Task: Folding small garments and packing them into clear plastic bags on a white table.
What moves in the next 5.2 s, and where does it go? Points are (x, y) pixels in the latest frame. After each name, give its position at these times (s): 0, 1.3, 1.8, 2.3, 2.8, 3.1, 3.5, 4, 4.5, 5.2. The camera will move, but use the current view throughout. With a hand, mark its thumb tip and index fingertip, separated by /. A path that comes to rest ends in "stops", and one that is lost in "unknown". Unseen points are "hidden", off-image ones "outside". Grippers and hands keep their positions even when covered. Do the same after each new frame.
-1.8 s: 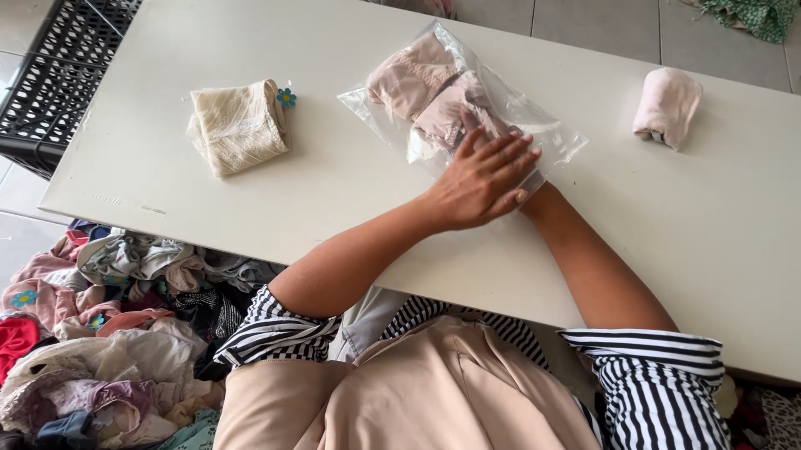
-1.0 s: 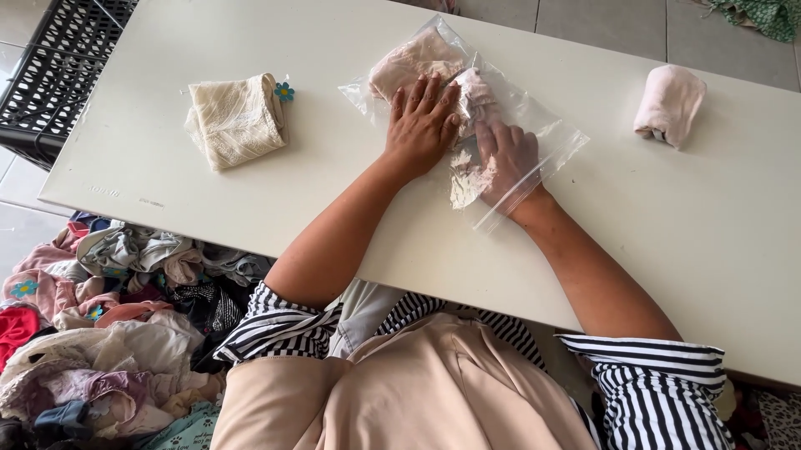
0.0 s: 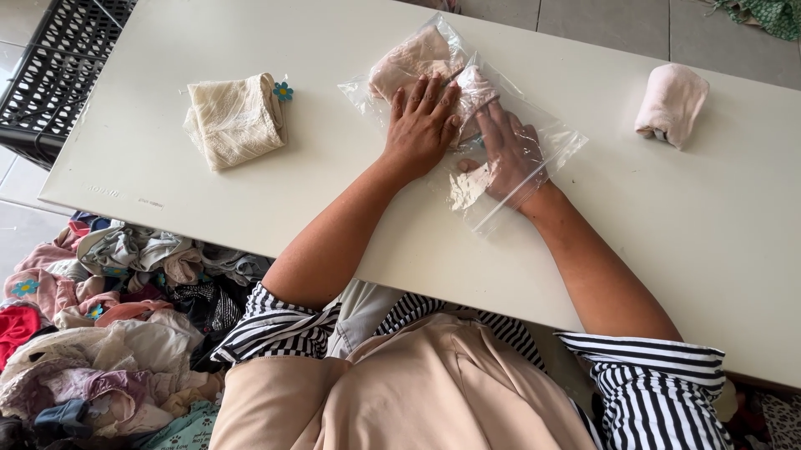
folded pale pink smooth garment: (671, 105) (666, 100) (610, 103) (589, 80) (510, 140) (516, 144) (594, 139) (539, 183) (512, 144) (509, 138)
left hand: (458, 115)/(456, 83) (457, 124)/(453, 78) (464, 129)/(459, 96) (493, 136)/(494, 112) (491, 141)/(482, 132) (497, 142)/(490, 133) (512, 200)/(513, 152) (496, 165)/(507, 143) (499, 165)/(510, 138) (495, 161)/(507, 137)
right hand: (462, 163)/(481, 113) (668, 99)/(662, 99) (606, 123)/(639, 90) (570, 112)/(615, 65) (497, 144)/(519, 110) (504, 138)/(520, 115) (577, 135)/(594, 112) (523, 184)/(529, 172) (502, 150)/(517, 140) (497, 182)/(493, 177)

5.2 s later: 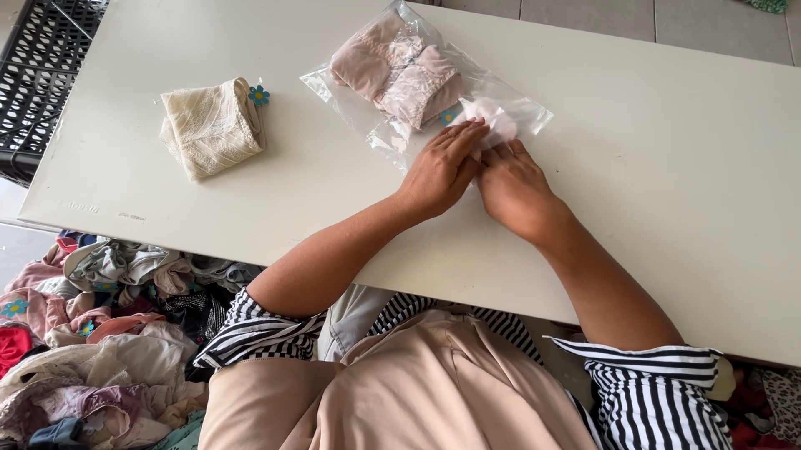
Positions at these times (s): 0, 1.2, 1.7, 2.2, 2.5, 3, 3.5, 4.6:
clear plastic zip bag: (427, 104) (428, 106) (434, 110) (441, 122) (439, 119) (437, 121) (437, 121) (428, 121)
folded pale pink smooth garment: (489, 127) (474, 118) (473, 130) (470, 160) (466, 160) (464, 160) (466, 162) (459, 160)
folded dusty pink gathered garment: (422, 89) (422, 89) (428, 85) (447, 98) (445, 99) (442, 100) (441, 102) (433, 101)
left hand: (475, 152)/(487, 126) (478, 154)/(485, 124) (468, 148)/(456, 89) (469, 156)/(456, 84) (464, 153)/(446, 89) (462, 154)/(444, 90) (468, 160)/(454, 96) (474, 176)/(457, 105)
right hand: (481, 173)/(477, 168) (481, 189)/(481, 175) (503, 117)/(511, 87) (475, 143)/(503, 93) (466, 146)/(484, 93) (466, 143)/(481, 94) (484, 128)/(482, 94) (459, 144)/(469, 98)

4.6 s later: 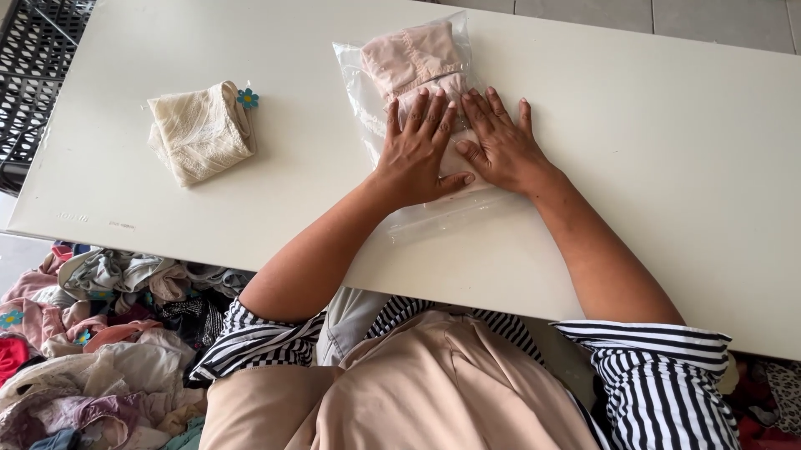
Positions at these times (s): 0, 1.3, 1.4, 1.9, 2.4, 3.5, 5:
clear plastic zip bag: (423, 122) (429, 117) (429, 115) (429, 106) (434, 113) (441, 108) (443, 97)
folded pale pink smooth garment: (456, 162) (453, 162) (454, 160) (457, 154) (452, 155) (456, 156) (450, 131)
folded dusty pink gathered garment: (427, 104) (430, 103) (429, 101) (431, 94) (431, 94) (441, 100) (443, 76)
left hand: (471, 179)/(452, 106) (470, 167)/(454, 92) (477, 180)/(460, 106) (481, 180)/(466, 103) (454, 139)/(425, 76) (452, 135)/(411, 65) (458, 172)/(454, 165)
right hand: (455, 146)/(464, 98) (492, 117)/(495, 76) (475, 130)/(479, 89) (469, 128)/(477, 87) (488, 85)/(484, 56) (465, 205)/(459, 188) (482, 167)/(485, 166)

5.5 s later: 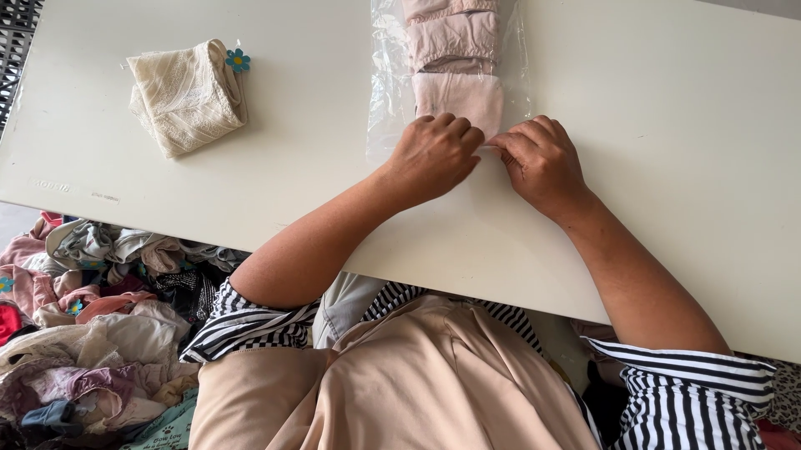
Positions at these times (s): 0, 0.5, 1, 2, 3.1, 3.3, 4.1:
left hand: (471, 156)/(467, 144) (471, 154)/(467, 145) (470, 147)/(465, 148) (474, 151)/(471, 141) (486, 149)/(479, 146) (481, 153)/(474, 144) (482, 155)/(480, 149)
right hand: (492, 143)/(494, 145) (491, 145)/(494, 150) (492, 145)/(494, 147) (499, 145)/(506, 145) (506, 141)/(510, 150) (511, 140)/(519, 146) (497, 146)/(506, 154)

